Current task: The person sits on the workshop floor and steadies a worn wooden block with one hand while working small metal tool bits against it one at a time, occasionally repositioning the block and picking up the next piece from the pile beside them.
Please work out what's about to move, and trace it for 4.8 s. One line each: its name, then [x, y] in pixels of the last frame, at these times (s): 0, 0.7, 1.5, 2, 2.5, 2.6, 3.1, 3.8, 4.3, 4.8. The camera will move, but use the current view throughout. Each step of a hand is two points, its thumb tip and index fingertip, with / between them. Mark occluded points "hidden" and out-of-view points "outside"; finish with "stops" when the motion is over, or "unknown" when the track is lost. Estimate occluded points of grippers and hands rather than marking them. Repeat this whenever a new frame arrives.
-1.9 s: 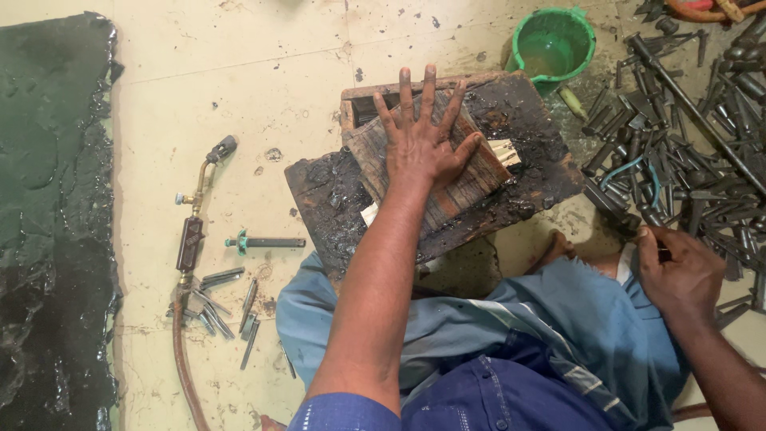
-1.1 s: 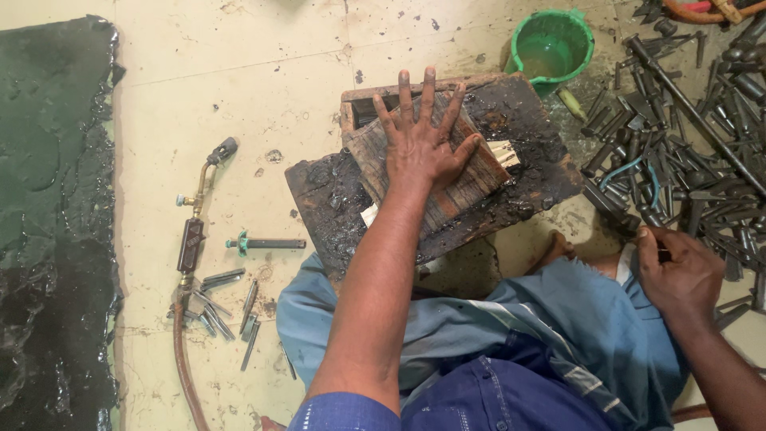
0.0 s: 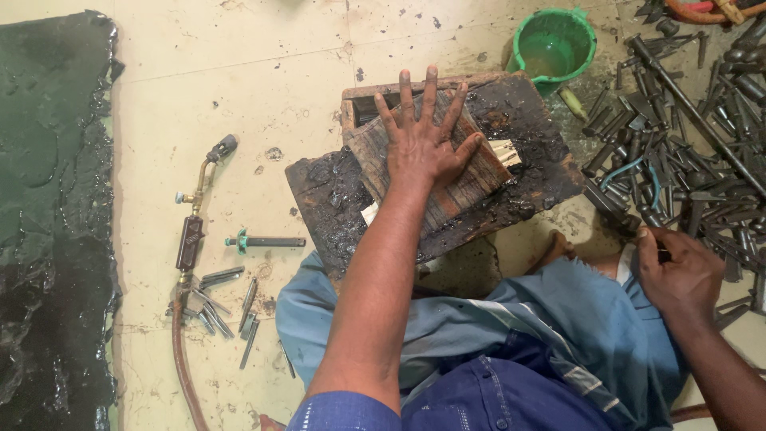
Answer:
left hand: [481, 138]/[461, 84] [480, 138]/[461, 86] [479, 138]/[457, 83] [482, 134]/[468, 84] [488, 147]/[477, 99] [480, 142]/[468, 90] [464, 140]/[451, 91] [453, 126]/[429, 76] [444, 190]/[411, 137] [338, 230]/[287, 187]
right hand: [645, 234]/[648, 237] [645, 233]/[649, 238] [645, 233]/[646, 236] [628, 227]/[633, 227] [621, 228]/[624, 228] [622, 230]/[625, 231] [623, 228]/[625, 230] [622, 229]/[626, 230] [621, 218]/[625, 217] [614, 223]/[626, 210]

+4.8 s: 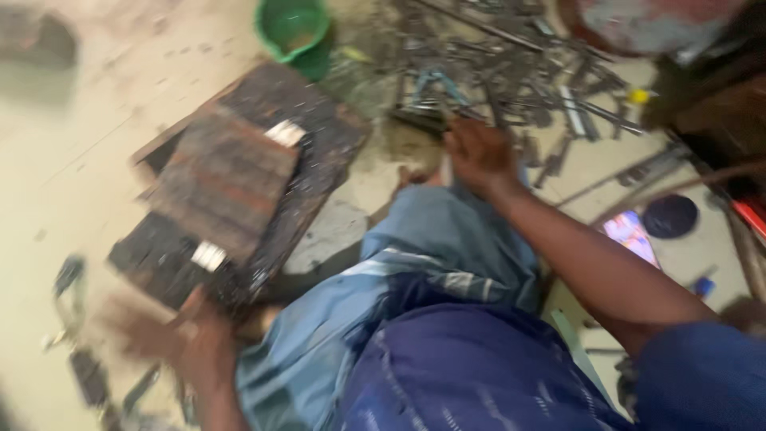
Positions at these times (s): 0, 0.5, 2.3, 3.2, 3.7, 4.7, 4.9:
striped brown folded cloth pad: [224, 183] [224, 183] [224, 183] [224, 183] [224, 183] [246, 181] [236, 187]
left hand: [209, 284]/[129, 276] [308, 363]/[275, 347] [366, 375]/[370, 391] [304, 369]/[256, 375] [321, 414]/[298, 426] [262, 401]/[204, 415] [240, 227]/[168, 213]
right hand: [444, 135]/[447, 120] [440, 195]/[447, 167] unknown

